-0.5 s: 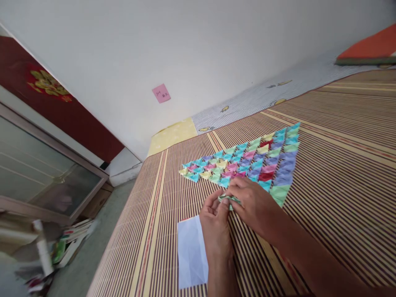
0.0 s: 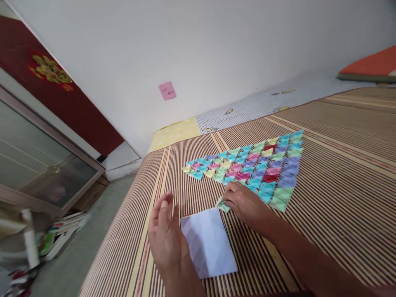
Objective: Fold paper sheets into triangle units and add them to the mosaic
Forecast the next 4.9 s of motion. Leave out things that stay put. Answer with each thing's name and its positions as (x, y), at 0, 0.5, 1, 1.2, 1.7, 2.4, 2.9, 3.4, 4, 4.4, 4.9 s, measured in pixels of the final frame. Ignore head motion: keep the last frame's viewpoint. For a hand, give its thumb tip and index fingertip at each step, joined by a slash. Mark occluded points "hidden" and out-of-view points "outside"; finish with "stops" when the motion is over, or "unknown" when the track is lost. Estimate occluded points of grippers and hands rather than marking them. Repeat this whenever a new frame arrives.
light green folded paper unit: (223, 205) (207, 180) stops
lavender paper sheet: (209, 241) (209, 241) (209, 241) (209, 241) (209, 241) (209, 241) (209, 241) (200, 243) (201, 239) (203, 234) (216, 214)
left hand: (166, 198)/(167, 195) (162, 200)/(164, 197) (164, 199)/(166, 196) (165, 198)/(166, 196) (165, 198)/(167, 196) (164, 199)/(166, 196) (130, 215)/(133, 212) (143, 208)/(145, 205) (145, 206)/(147, 204) (143, 207)/(145, 204) (150, 203)/(153, 201)
right hand: (224, 198)/(226, 206) (206, 177)/(208, 177) (205, 180)/(205, 174) (205, 179)/(206, 175) (210, 171)/(211, 172) (205, 178)/(205, 173) (216, 270)/(202, 237) (212, 274)/(210, 260) (203, 283)/(206, 261) (205, 279)/(205, 269) (224, 219)/(233, 223)

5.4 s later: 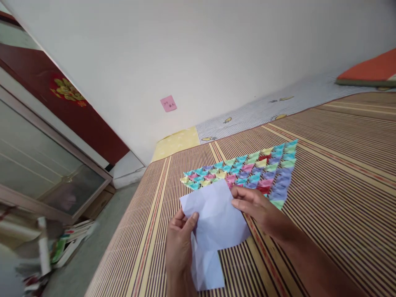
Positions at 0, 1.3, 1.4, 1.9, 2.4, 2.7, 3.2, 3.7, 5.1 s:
lavender paper sheet: (215, 215) (202, 203) (207, 203) (221, 214) (219, 211) (203, 209) (203, 203) (209, 206) (212, 208)
left hand: (199, 212)/(197, 205) (207, 204)/(214, 208) (211, 205)/(215, 205) (218, 206)/(218, 203) (214, 205)/(217, 203) (200, 203)/(204, 203) (210, 203)/(213, 205) (215, 204)/(213, 199) (215, 203)/(214, 198)
right hand: (228, 203)/(236, 209) (223, 202)/(226, 207) (223, 200)/(222, 198) (223, 196)/(231, 204) (231, 192)/(225, 189) (222, 220)/(214, 219) (221, 203)/(230, 212) (221, 196)/(228, 206) (220, 197)/(227, 194)

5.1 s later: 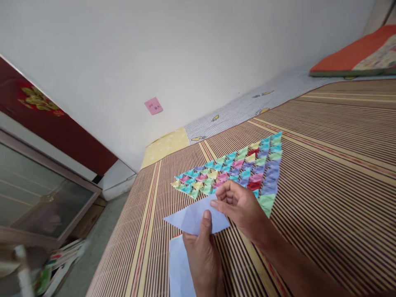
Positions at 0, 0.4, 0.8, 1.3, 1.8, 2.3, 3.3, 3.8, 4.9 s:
lavender paper sheet: (200, 217) (201, 215) (200, 216) (199, 217) (199, 217) (199, 217) (209, 199) (211, 200) (218, 214)
left hand: (206, 208)/(205, 203) (210, 209)/(206, 201) (211, 209)/(210, 204) (215, 208)/(210, 201) (209, 208)/(208, 203) (212, 208)/(211, 204) (221, 210)/(216, 203) (202, 208)/(201, 200) (215, 213)/(216, 213)
right hand: (211, 201)/(218, 196) (210, 207)/(224, 210) (211, 207)/(223, 209) (211, 205)/(225, 210) (210, 205)/(221, 210) (211, 203)/(222, 212) (223, 188)/(231, 201) (219, 190)/(227, 198) (228, 201)/(228, 203)

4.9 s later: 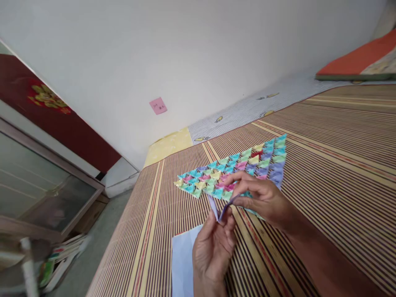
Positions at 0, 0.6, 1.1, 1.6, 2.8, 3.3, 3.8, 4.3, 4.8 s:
lavender paper sheet: (222, 212) (213, 202) (220, 212) (223, 211) (222, 212) (212, 206) (211, 207) stops
left hand: (219, 211)/(219, 212) (212, 207)/(197, 198) (221, 209)/(221, 202) (228, 212)/(227, 205) (230, 212)/(231, 205) (220, 209)/(218, 203) (223, 211)/(216, 200) (209, 213)/(205, 217) (214, 208)/(206, 202)
right hand: (232, 200)/(232, 202) (216, 199)/(222, 207) (218, 202)/(225, 210) (222, 195)/(223, 199) (224, 204)/(225, 207) (222, 209)/(219, 215) (222, 209)/(220, 220) (221, 208)/(218, 217) (222, 195)/(223, 202)

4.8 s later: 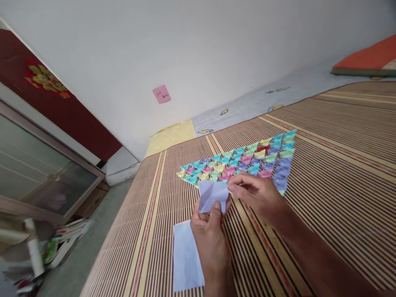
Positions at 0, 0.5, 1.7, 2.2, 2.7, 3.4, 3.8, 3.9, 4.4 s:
lavender paper sheet: (213, 196) (221, 195) (226, 208) (222, 201) (221, 198) (215, 197) (218, 194) (218, 195) (221, 201)
left hand: (219, 198)/(211, 193) (225, 198)/(221, 198) (230, 208)/(232, 210) (227, 206)/(221, 210) (225, 204)/(214, 201) (215, 200)/(207, 195) (213, 200)/(216, 201) (215, 200)/(215, 199) (218, 201)/(218, 202)
right hand: (229, 185)/(230, 193) (224, 194)/(225, 195) (225, 201)/(226, 204) (224, 199)/(223, 196) (225, 197)/(226, 204) (221, 199)/(222, 204) (222, 195)/(228, 205) (221, 196)/(228, 205) (222, 199)/(227, 204)

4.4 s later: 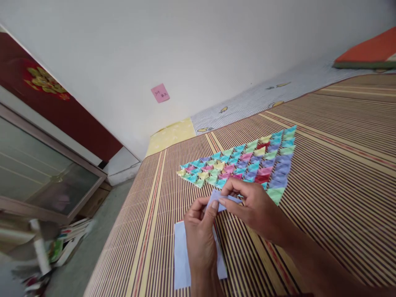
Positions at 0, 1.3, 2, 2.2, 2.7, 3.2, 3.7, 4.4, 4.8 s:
lavender paper sheet: (220, 200) (214, 196) (206, 197) (210, 198) (217, 199) (218, 200) (219, 199) (216, 194) (215, 195)
left hand: (217, 200)/(217, 200) (211, 199)/(206, 203) (198, 200)/(197, 199) (201, 199)/(199, 199) (209, 196)/(206, 199) (213, 202)/(211, 199) (220, 201)/(214, 196) (211, 200)/(209, 197) (210, 198)/(209, 197)
right hand: (221, 198)/(226, 202) (218, 202)/(229, 209) (217, 210)/(227, 221) (219, 198)/(223, 208) (218, 198)/(218, 202) (223, 194)/(213, 194) (230, 197)/(217, 199) (228, 190)/(221, 195) (222, 190)/(224, 200)

